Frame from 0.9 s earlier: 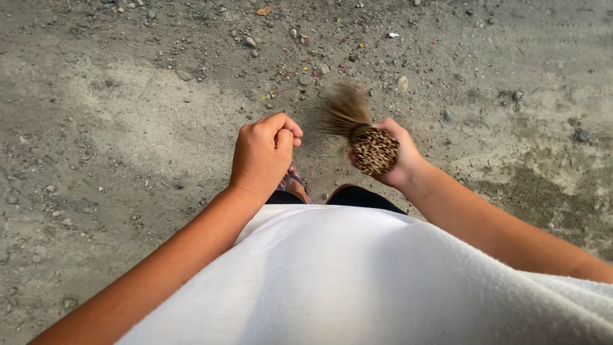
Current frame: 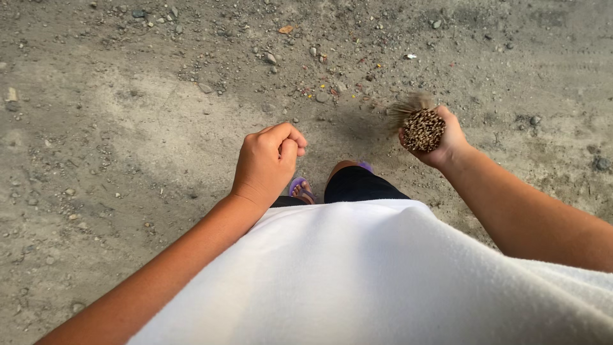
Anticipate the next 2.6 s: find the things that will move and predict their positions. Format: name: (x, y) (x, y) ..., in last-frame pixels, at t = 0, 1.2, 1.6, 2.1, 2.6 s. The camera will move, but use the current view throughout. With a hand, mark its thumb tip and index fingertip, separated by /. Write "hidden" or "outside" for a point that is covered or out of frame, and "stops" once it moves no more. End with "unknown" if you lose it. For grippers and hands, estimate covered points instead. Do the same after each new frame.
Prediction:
brown stick broom: (418, 123) (514, 54) (441, 31) (507, 30) outside
left hand: (289, 138)/(301, 145) (436, 6)/(443, 17) outside/(457, 3) outside outside
right hand: (439, 111)/(416, 114) (546, 40)/(512, 51) (461, 16)/(438, 29) (541, 18)/(507, 25) outside

